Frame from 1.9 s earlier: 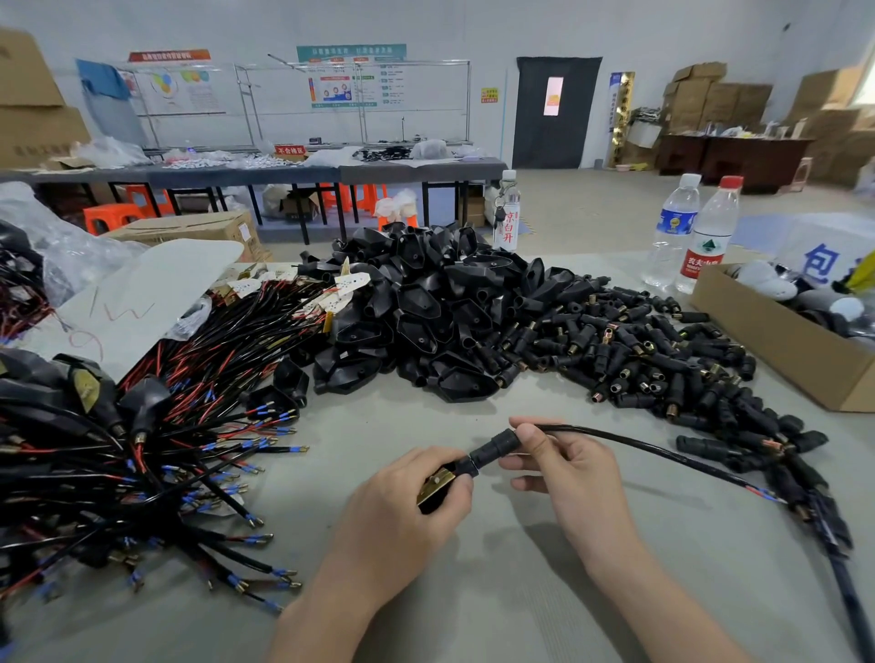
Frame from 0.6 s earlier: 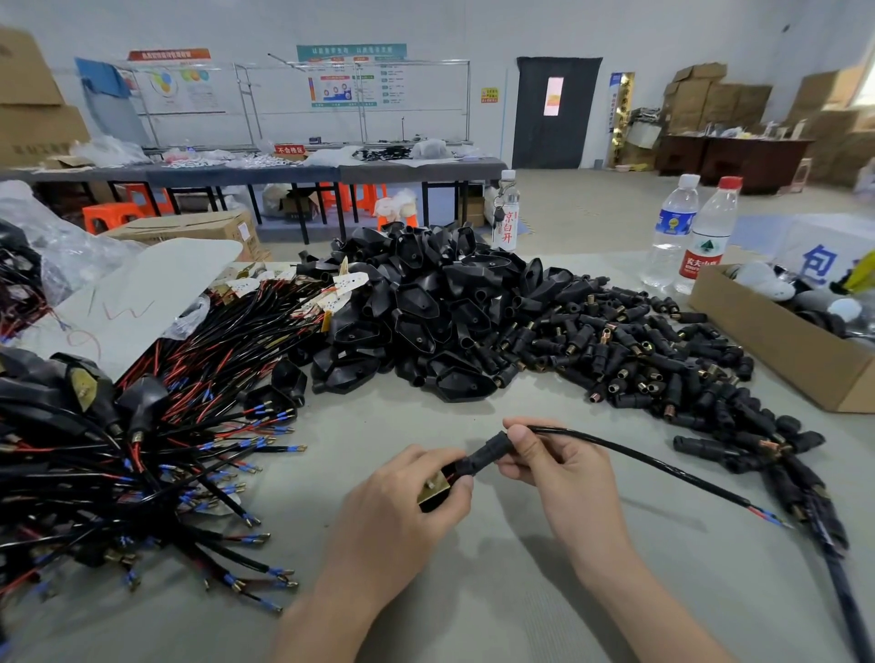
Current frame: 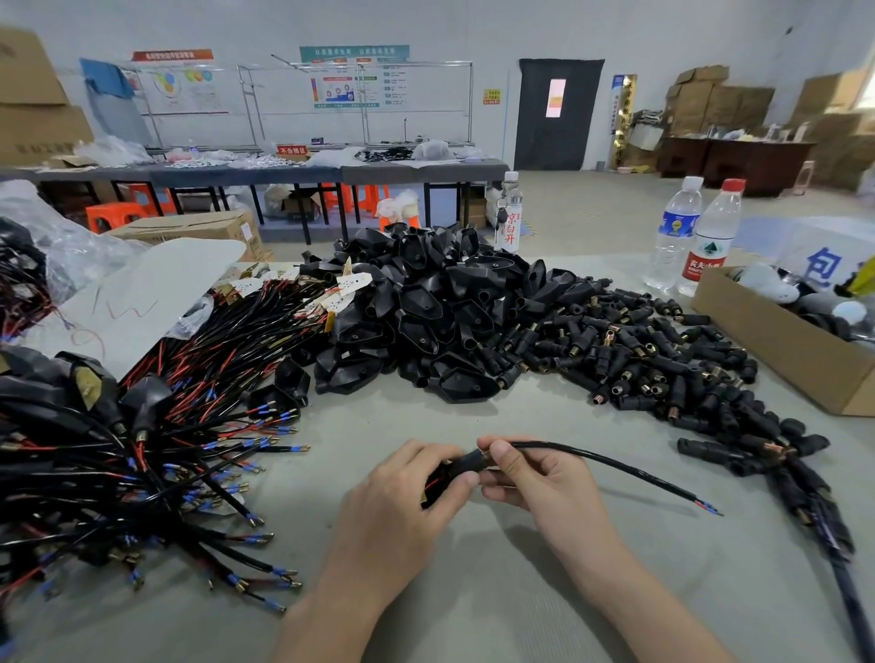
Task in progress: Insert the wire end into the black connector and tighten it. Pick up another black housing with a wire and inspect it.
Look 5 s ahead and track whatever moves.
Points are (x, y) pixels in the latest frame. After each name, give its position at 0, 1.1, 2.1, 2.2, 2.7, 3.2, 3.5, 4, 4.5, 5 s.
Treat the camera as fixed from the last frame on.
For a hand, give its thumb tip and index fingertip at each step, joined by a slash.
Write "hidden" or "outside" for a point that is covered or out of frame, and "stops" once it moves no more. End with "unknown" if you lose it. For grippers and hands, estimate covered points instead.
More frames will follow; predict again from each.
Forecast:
black lamp housing with connector and cable: (472, 462) (478, 457) (464, 460) (460, 464) (307, 483) outside hidden hidden hidden hidden
left hand: (473, 478)/(464, 453) (471, 483)/(446, 465) (464, 474)/(467, 451) (462, 475)/(465, 454) (295, 486)/(308, 450) outside outside (271, 438)/(288, 402) (287, 338)/(282, 321) (287, 300)/(287, 300)
right hand: (493, 443)/(477, 446) (528, 430)/(511, 440) (504, 434)/(486, 444) (502, 438)/(482, 448) (360, 466)/(343, 474) (10, 442)/(32, 432) (147, 470)/(113, 463) (417, 423)/(402, 405) (486, 384)/(480, 365) (492, 402)/(488, 376)

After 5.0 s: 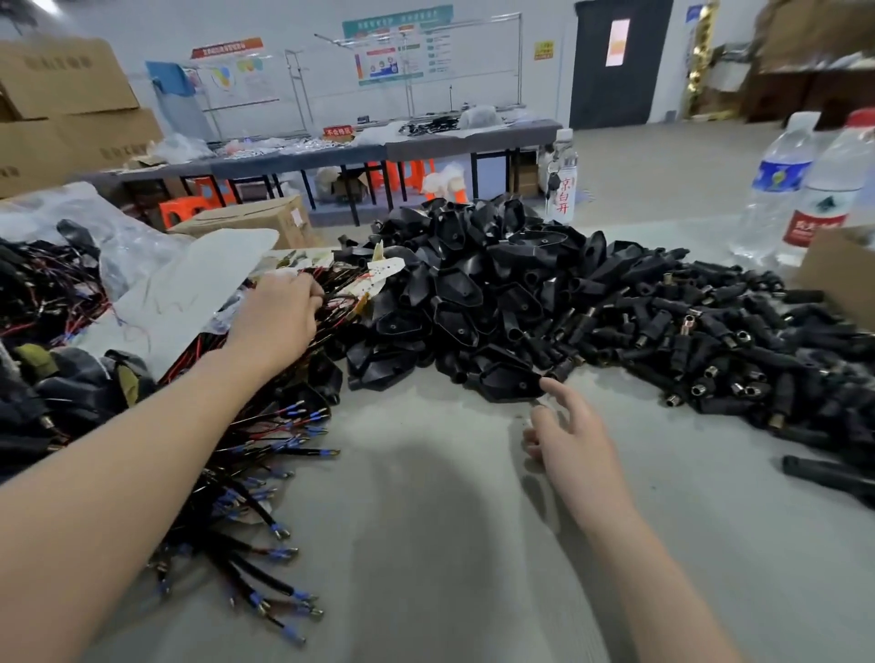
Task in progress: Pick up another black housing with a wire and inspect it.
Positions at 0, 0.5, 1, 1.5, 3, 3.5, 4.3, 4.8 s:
wire with LED board: hidden (284, 199) (399, 465) (339, 471) (359, 539) (357, 536) (570, 497) (584, 516)
black lamp housing: hidden hidden (505, 385) (521, 400) (527, 471) (488, 508) (492, 518) (473, 498)
left hand: (313, 292)/(314, 292) (233, 107)/(246, 106) (364, 440)/(353, 410) (442, 468)/(450, 470) (493, 482)/(511, 468) (521, 510)/(510, 457) (509, 532)/(512, 470) (449, 467)/(449, 428)
right hand: (539, 405)/(536, 374) (541, 410)/(535, 379) (567, 384)/(551, 353) (529, 411)/(530, 383) (510, 496)/(505, 460) (560, 453)/(534, 453) (734, 434)/(698, 427) (721, 447)/(819, 407)

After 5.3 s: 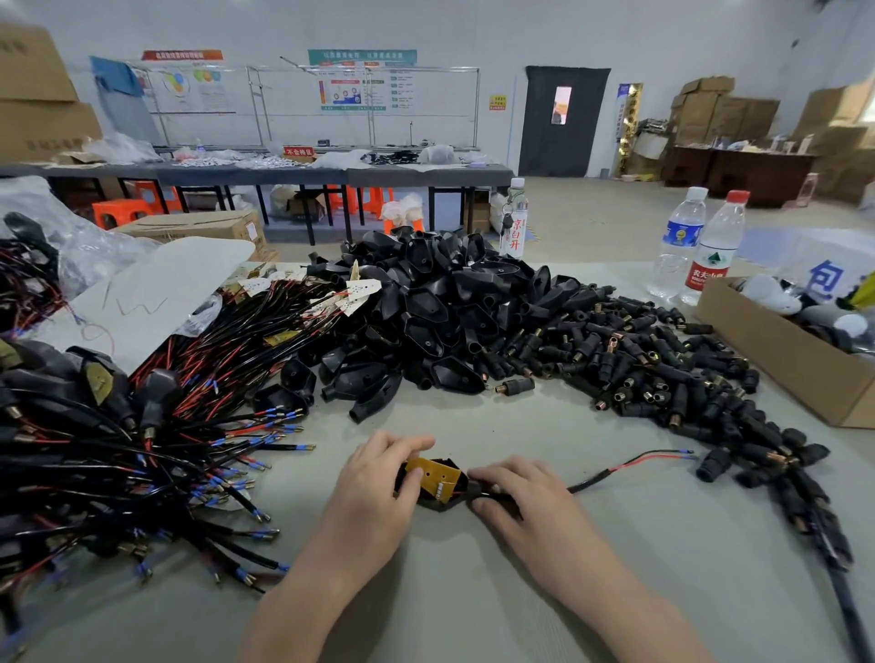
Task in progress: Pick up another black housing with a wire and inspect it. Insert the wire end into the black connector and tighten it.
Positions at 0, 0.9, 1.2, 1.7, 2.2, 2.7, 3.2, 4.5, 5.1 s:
wire with LED board: (581, 485) (595, 504) (602, 512) (592, 497) (445, 483) (478, 489) (455, 479) (465, 442) (482, 474)
black lamp housing: (437, 487) (446, 490) (444, 489) (422, 473) (349, 468) (328, 475) (310, 483) (282, 496) (287, 496)
black cylindrical connector: hidden hidden hidden hidden hidden hidden hidden (534, 414) (554, 427)
left hand: (420, 463)/(436, 434) (400, 483)/(429, 501) (403, 478)/(431, 475) (391, 464)/(407, 431) (304, 455)/(325, 426) (446, 493)/(460, 486) (411, 478)/(428, 482) (452, 453)/(451, 476) (466, 456)/(468, 471)
right hand: (471, 492)/(461, 463) (478, 489)/(465, 464) (477, 489)/(464, 465) (474, 481)/(465, 446) (519, 496)/(520, 481) (552, 502)/(564, 501) (552, 464)/(552, 472) (528, 423)/(528, 412) (557, 420)/(532, 417)

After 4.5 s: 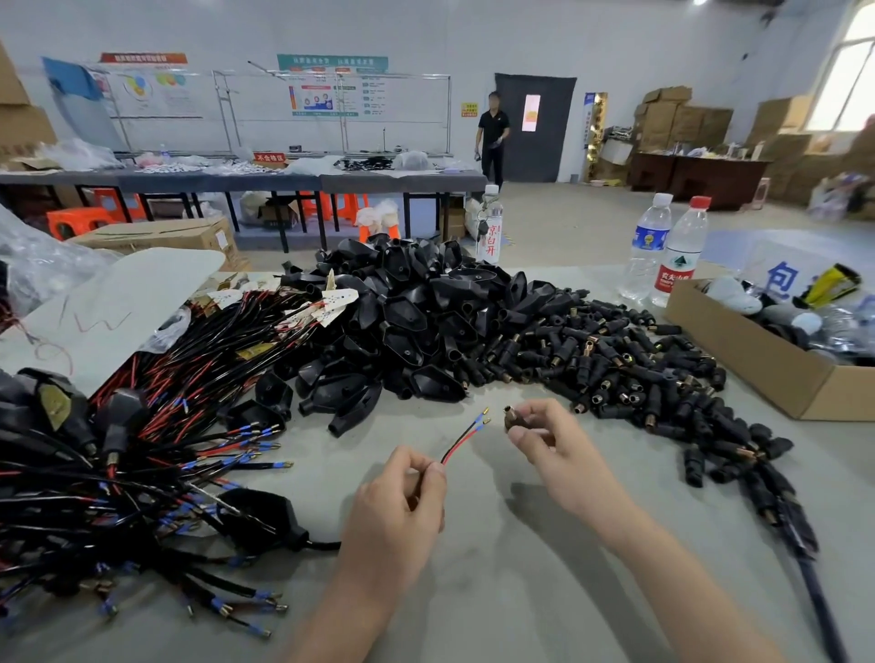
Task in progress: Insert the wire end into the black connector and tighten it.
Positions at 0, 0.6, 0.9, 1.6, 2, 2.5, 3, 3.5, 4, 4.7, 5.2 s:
wire with LED board: (448, 452) (466, 485) (453, 475) (439, 447) (419, 496) (458, 481) (452, 477) (449, 469) (341, 540) (334, 545) (331, 544)
black lamp housing: (260, 519) (266, 520) (268, 521) (266, 522) (274, 522) (283, 521) (280, 516) (275, 517) (271, 523) stops
black cylindrical connector: (517, 421) (536, 433) (540, 434) (463, 474) (488, 466) (502, 458) (498, 456) (492, 461) (482, 462) stops
left hand: (436, 465)/(435, 489) (450, 467)/(452, 482) (438, 457)/(440, 472) (435, 455)/(438, 467) (413, 434)/(421, 469) (443, 487)/(430, 508) (439, 475)/(430, 500) (442, 458)/(433, 482) (454, 453)/(453, 472) (445, 458)/(449, 469) (449, 460)/(445, 456)
right hand: (511, 430)/(510, 419) (540, 426)/(514, 424) (541, 426)/(511, 432) (482, 452)/(456, 457) (508, 445)/(480, 444) (519, 443)/(492, 440) (521, 435)/(491, 435) (514, 443)/(486, 440) (507, 446)/(476, 443) (501, 448)/(472, 443) (507, 444)/(472, 440)

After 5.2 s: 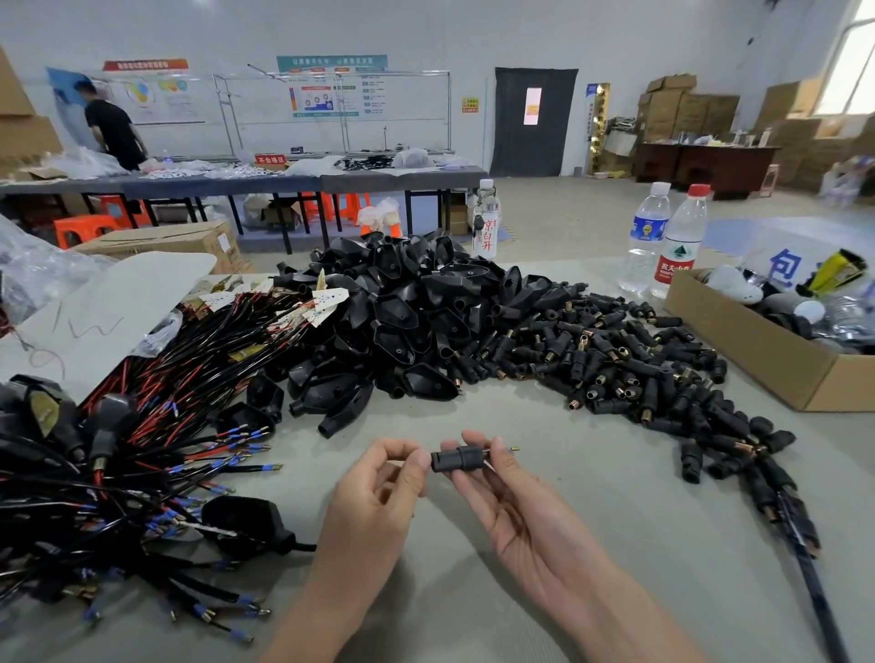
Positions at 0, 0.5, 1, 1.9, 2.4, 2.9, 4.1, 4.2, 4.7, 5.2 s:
wire with LED board: (309, 547) (413, 494) (434, 476) (431, 477) (437, 473) (420, 479) (511, 442) (519, 443) (522, 439) (530, 430)
black lamp housing: (246, 528) (244, 527) (271, 512) (291, 496) (296, 497) (300, 500) (405, 491) (407, 496) (401, 484) (395, 488)
black cylindrical connector: (459, 459) (451, 470) (481, 454) (469, 462) (471, 461) (465, 463) (447, 473) (457, 467) (468, 455) (468, 458)
left hand: (430, 460)/(428, 456) (447, 490)/(444, 473) (440, 482)/(437, 482) (426, 480)/(422, 485) (429, 476)/(420, 481) (440, 478)/(440, 458) (434, 485)/(429, 473) (433, 498)/(423, 463) (431, 491)/(420, 445) (429, 489)/(413, 437)
right hand: (491, 442)/(456, 439) (521, 426)/(489, 429) (517, 436)/(496, 424) (501, 446)/(479, 448) (497, 445)/(475, 451) (491, 447)/(471, 447) (468, 465)/(458, 458) (481, 456)/(471, 452) (494, 450)/(482, 441) (495, 455)/(484, 444)

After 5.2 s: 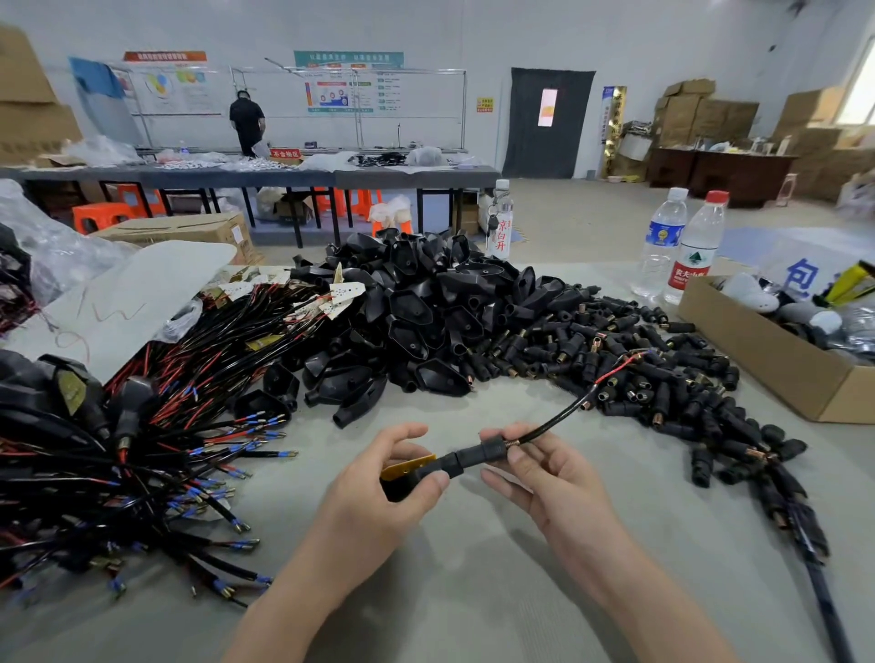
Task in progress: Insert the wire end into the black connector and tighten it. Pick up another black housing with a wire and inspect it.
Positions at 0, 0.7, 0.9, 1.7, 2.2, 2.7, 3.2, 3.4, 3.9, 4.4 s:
wire with LED board: (544, 428) (537, 427) (536, 429) (547, 439) (461, 439) hidden hidden hidden hidden hidden
black lamp housing: (410, 478) (415, 485) (417, 487) (410, 484) (311, 470) outside hidden hidden hidden hidden
black cylindrical connector: (481, 452) (470, 470) (466, 475) (461, 467) (361, 459) hidden hidden hidden hidden hidden
wire with LED board: hidden hidden hidden hidden hidden hidden hidden hidden (297, 289) (299, 379)
left hand: (444, 481)/(429, 430) (444, 486)/(441, 448) (450, 489)/(447, 456) (441, 484)/(441, 468) (326, 488)/(325, 461) outside (186, 405)/(192, 380) (237, 362)/(237, 348) (275, 270)/(272, 298) (268, 335)/(283, 339)
right hand: (508, 451)/(498, 439) (494, 469)/(482, 465) (485, 473)/(474, 463) (521, 441)/(515, 439) (430, 438)/(422, 441) (83, 406)/(66, 392) (381, 399)/(367, 390) (407, 393)/(396, 387) (428, 384)/(417, 373) (418, 397)/(409, 383)

